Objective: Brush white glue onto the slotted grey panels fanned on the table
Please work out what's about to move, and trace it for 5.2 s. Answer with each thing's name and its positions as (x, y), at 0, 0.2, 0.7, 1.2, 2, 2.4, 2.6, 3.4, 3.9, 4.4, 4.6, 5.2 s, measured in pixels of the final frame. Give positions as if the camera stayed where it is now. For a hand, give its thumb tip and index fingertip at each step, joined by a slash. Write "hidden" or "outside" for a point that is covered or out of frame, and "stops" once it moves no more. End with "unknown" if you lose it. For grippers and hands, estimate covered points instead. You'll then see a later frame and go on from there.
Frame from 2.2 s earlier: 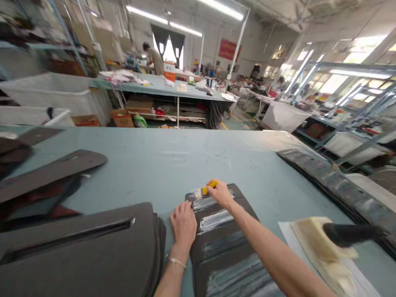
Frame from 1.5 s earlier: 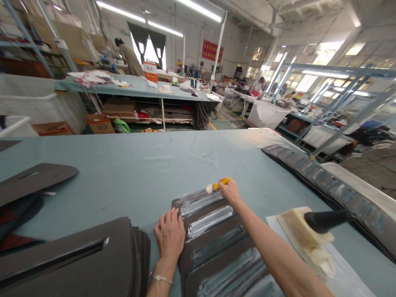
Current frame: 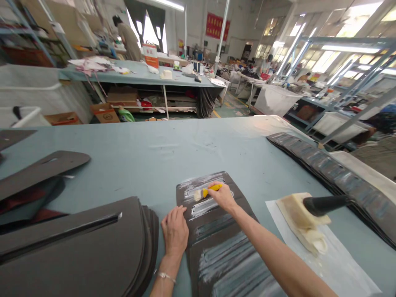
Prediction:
yellow-handled glue brush: (209, 191) (243, 181) (292, 216) (366, 270) (211, 218) (246, 204) (204, 226) (217, 234) (258, 214) (262, 214) (211, 238) (210, 256)
right hand: (213, 191)/(210, 190) (247, 181)/(245, 180) unknown

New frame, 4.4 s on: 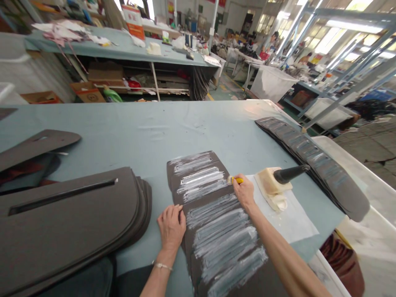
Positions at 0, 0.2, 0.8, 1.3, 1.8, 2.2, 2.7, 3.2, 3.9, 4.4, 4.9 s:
yellow-handled glue brush: (235, 180) (192, 195) (191, 207) (221, 195) (276, 196) (304, 210) (275, 210) (204, 200) (226, 190) (224, 186) (189, 177)
left hand: (181, 213)/(183, 208) (182, 213)/(183, 208) (180, 222)/(184, 212) (183, 221)/(185, 212) (185, 221)/(185, 211) (182, 223)/(178, 224) (177, 216)/(175, 213) (183, 217)/(182, 213) (182, 216)/(182, 213) (180, 209)/(181, 205) (177, 191)/(180, 187)
right hand: (233, 179)/(231, 181) (199, 194)/(196, 193) (198, 205)/(195, 204) (223, 196)/(219, 195) (279, 196)/(276, 197) (306, 208)/(302, 210) (279, 210)/(277, 209) (207, 199)/(205, 198) (226, 191)/(225, 191) (223, 186)/(221, 186) (191, 175)/(189, 176)

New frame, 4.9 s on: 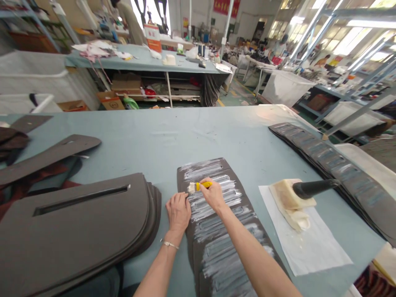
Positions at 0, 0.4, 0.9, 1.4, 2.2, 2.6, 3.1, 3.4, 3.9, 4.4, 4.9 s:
yellow-handled glue brush: (200, 186) (228, 179) (193, 169) (224, 163) (190, 163) (222, 152) (203, 165) (213, 167) (193, 176) (231, 164) (209, 171)
left hand: (188, 200)/(190, 195) (188, 200)/(189, 195) (182, 185)/(184, 180) (183, 185)/(184, 180) (182, 180)/(184, 175) (182, 180)/(184, 174) (178, 181)/(181, 177) (181, 187)/(186, 183) (183, 192)/(187, 186) stops
right hand: (203, 184)/(200, 185) (228, 179)/(226, 179) (197, 167)/(196, 168) (223, 162)/(221, 162) (193, 161)/(192, 161) (223, 153)/(221, 153) (205, 164)/(203, 164) (216, 165)/(214, 165) (196, 175)/(194, 175) (232, 165)/(230, 165) (211, 171)/(209, 171)

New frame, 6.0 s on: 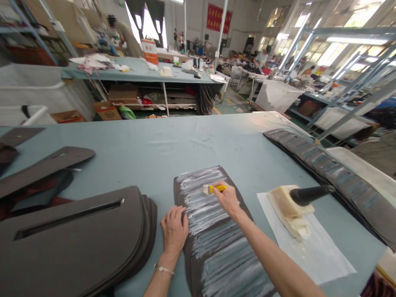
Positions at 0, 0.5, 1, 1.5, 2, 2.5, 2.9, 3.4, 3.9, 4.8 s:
yellow-handled glue brush: (214, 189) (207, 193) (193, 210) (222, 201) (247, 203) (235, 219) (249, 219) (208, 263) (257, 230) (227, 258)
left hand: (184, 216)/(186, 210) (186, 216)/(186, 210) (185, 229)/(188, 221) (185, 233)/(185, 223) (189, 242)/(192, 234) (194, 258)/(196, 244) (193, 258)/(196, 244) (196, 282)/(197, 263) (195, 277)/(197, 261) (192, 283)/(193, 266)
right hand: (217, 188)/(215, 189) (209, 193)/(207, 193) (196, 210)/(192, 209) (223, 202)/(219, 202) (252, 202)/(248, 201) (237, 220)/(233, 219) (251, 218)/(248, 218) (212, 267)/(206, 264) (257, 229)/(253, 229) (230, 264)/(225, 261)

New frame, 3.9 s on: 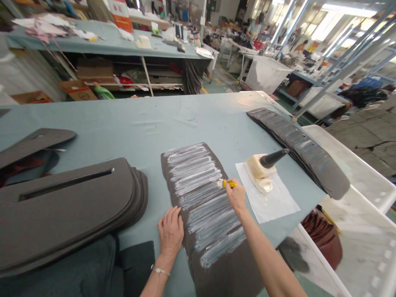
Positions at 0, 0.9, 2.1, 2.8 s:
yellow-handled glue brush: (227, 184) (201, 200) (223, 211) (258, 206)
left hand: (180, 219)/(181, 209) (177, 221)/(178, 212) (191, 241)/(190, 233) (189, 245)/(181, 235)
right hand: (226, 183)/(224, 184) (203, 204)/(200, 202) (227, 213)/(223, 211) (255, 217)/(250, 210)

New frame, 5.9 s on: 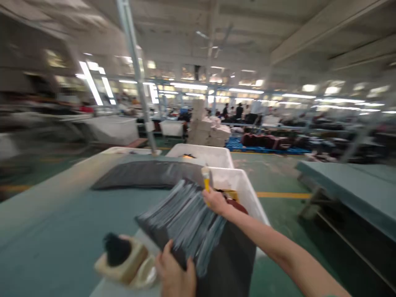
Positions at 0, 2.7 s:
yellow-handled glue brush: (207, 181) (139, 242)
bunch of slotted grey panels: (198, 235) (54, 241)
right hand: (204, 198)/(203, 196) (101, 288)/(123, 256)

